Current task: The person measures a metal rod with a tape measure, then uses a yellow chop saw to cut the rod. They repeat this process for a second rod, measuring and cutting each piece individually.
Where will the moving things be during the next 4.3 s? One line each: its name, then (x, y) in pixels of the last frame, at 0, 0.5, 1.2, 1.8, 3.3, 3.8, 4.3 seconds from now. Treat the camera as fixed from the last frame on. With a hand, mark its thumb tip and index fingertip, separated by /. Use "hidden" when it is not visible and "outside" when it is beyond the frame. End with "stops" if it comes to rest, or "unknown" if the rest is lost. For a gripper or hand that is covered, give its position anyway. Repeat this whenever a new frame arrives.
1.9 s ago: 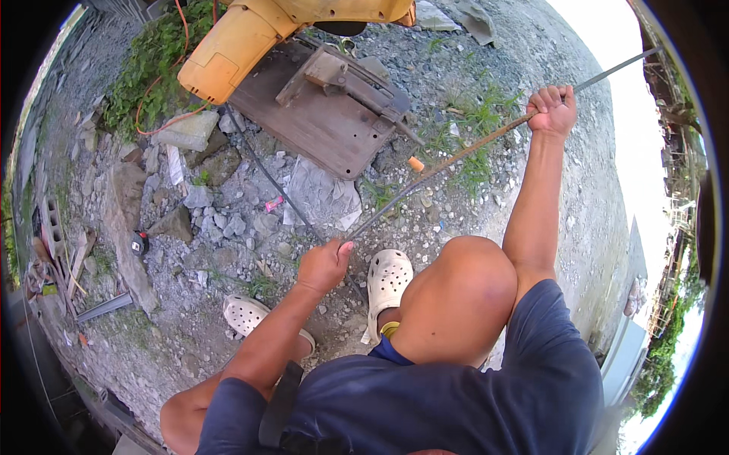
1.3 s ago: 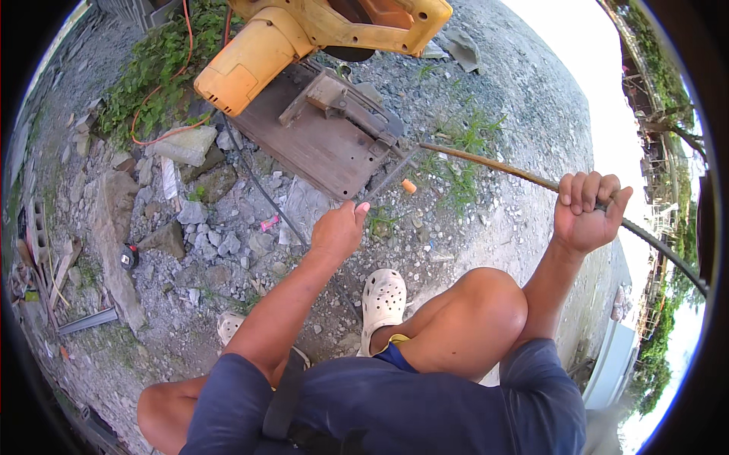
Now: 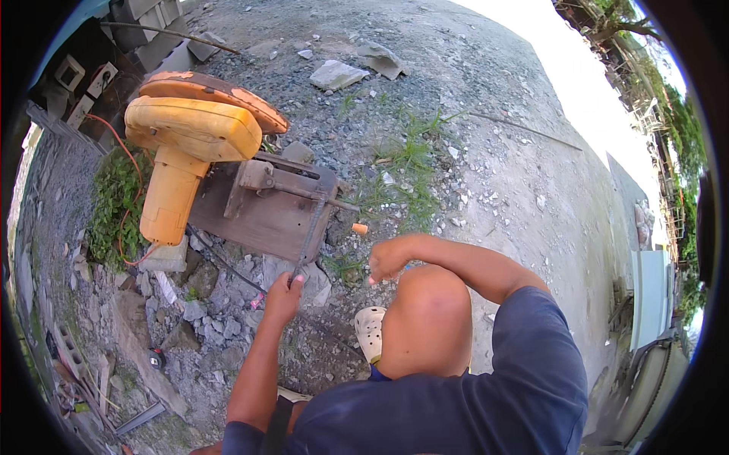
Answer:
long dark metal rod: (287, 290) (290, 297) (236, 353) (217, 414) (216, 326) (206, 294) (211, 264)
left hand: (303, 277)/(298, 280) (301, 284)/(295, 277) (228, 432)/(214, 425) (222, 422)/(212, 423) (205, 394)/(206, 398) (192, 383)/(196, 392) (203, 306)/(203, 315)
right hand: (376, 281)/(390, 276) (335, 368)/(344, 355) (233, 308)/(238, 328) (228, 229)/(236, 243) (268, 358)/(277, 351) (264, 352)/(274, 343) (241, 363)/(252, 357)

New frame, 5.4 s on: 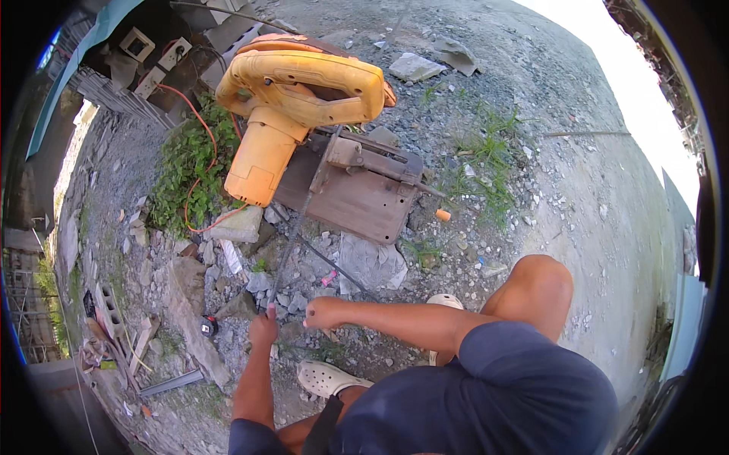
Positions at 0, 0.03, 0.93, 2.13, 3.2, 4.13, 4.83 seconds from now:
tape measure with yellow blade: (208, 326) (208, 326) (208, 326) (208, 321) (335, 286) (366, 265) (375, 254)
left hand: (269, 308)/(265, 323) (271, 301)/(267, 317) (255, 345)/(259, 358) (218, 318)/(199, 323) (337, 273)/(339, 269) (377, 235)/(375, 245) (388, 227)/(384, 232)
right hand: (305, 328)/(315, 325) (304, 327)/(314, 324) (313, 339)/(321, 333) (342, 326)/(349, 321) (328, 267)/(334, 269) (443, 152)/(418, 159) (400, 167)/(399, 181)

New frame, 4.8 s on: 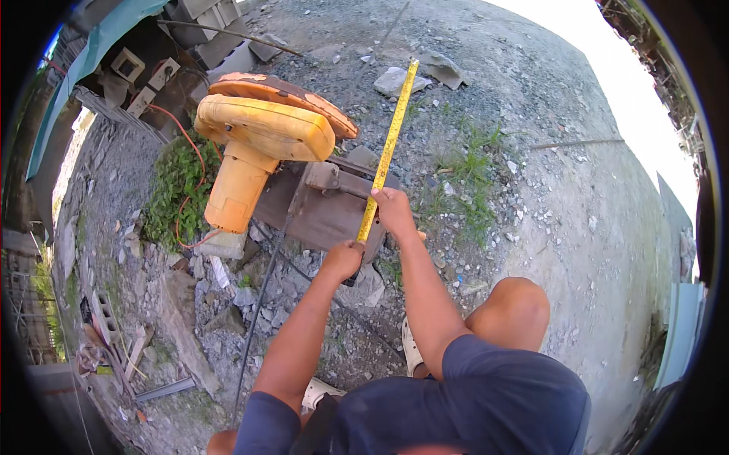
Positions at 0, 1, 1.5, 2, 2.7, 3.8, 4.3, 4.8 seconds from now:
tape measure with yellow blade: (350, 274) (336, 261) (323, 316) (329, 345) (303, 352) (324, 282) (324, 289) (313, 294)
left hand: (362, 248)/(360, 252) (347, 238)/(345, 240) (336, 299)/(338, 308) (343, 330)/(346, 337) (315, 335)/(312, 336) (332, 259)/(333, 262) (333, 262)/(331, 266) (318, 264)/(317, 271)
right hand: (374, 190)/(374, 203) (365, 186)/(361, 190) (378, 188)/(377, 191) (403, 198)/(399, 203) (399, 198)/(394, 207) (375, 170)/(367, 175) (377, 117)/(370, 123) (366, 104)/(363, 108)

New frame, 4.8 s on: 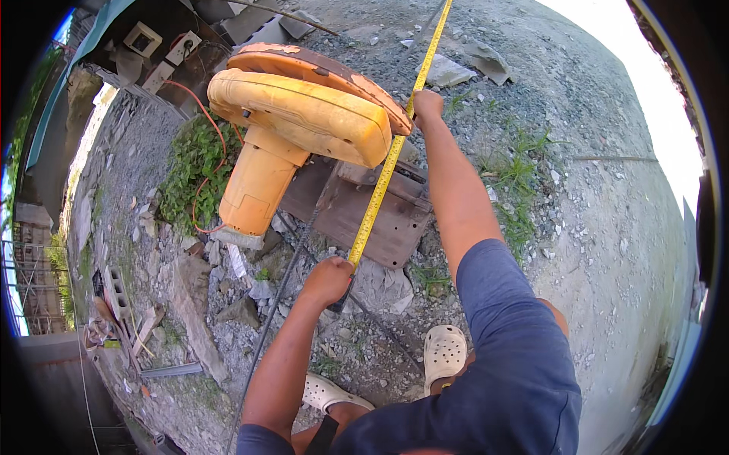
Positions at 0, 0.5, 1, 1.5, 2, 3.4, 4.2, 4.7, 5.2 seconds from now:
long dark metal rod: (305, 234) (305, 234) (305, 234) (305, 234) (305, 234) (305, 234) (305, 234) (305, 234) (280, 303)
tape measure with yellow blade: (338, 296) (340, 287) (338, 285) (340, 284) (324, 275) (295, 263) (280, 305) (293, 301) (324, 297)
left hand: (348, 265)/(346, 272) (351, 253)/(348, 261) (349, 251)/(345, 257) (349, 250)/(346, 257) (329, 248)/(329, 253) (295, 263)/(294, 262) (283, 295)/(284, 293) (294, 298)/(293, 298) (326, 282)/(314, 283)
right hand: (414, 90)/(411, 94) (418, 83)/(414, 87) (418, 82)/(413, 86) (416, 82)/(411, 86) (422, 91)/(420, 93) (404, 139)/(406, 143) (286, 266)/(290, 264) (293, 278)/(300, 274) (290, 281)/(297, 278)

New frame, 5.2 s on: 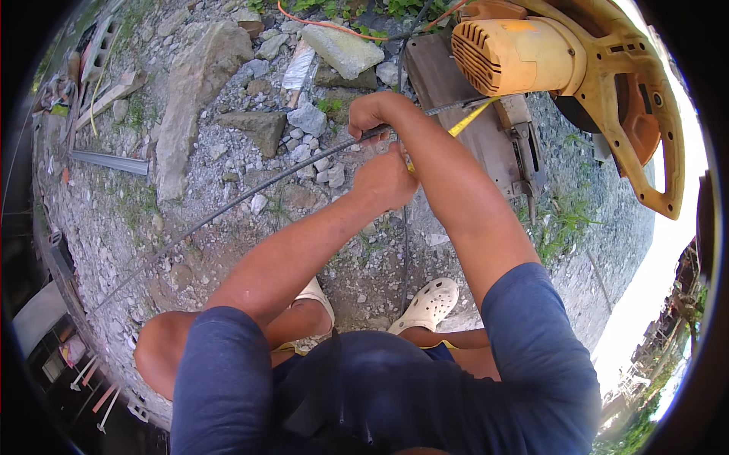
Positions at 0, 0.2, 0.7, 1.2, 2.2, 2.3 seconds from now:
long dark metal rod: (330, 151) (331, 153) (344, 146) (343, 145) stops
tape measure with yellow blade: (393, 182) (380, 231) (385, 213) (371, 209) (304, 284) (293, 283)
left hand: (417, 173)/(387, 160) (416, 224)/(385, 189) (424, 210)/(386, 170) (411, 228)/(375, 178) (366, 279)/(329, 234) (349, 284)/(313, 238)

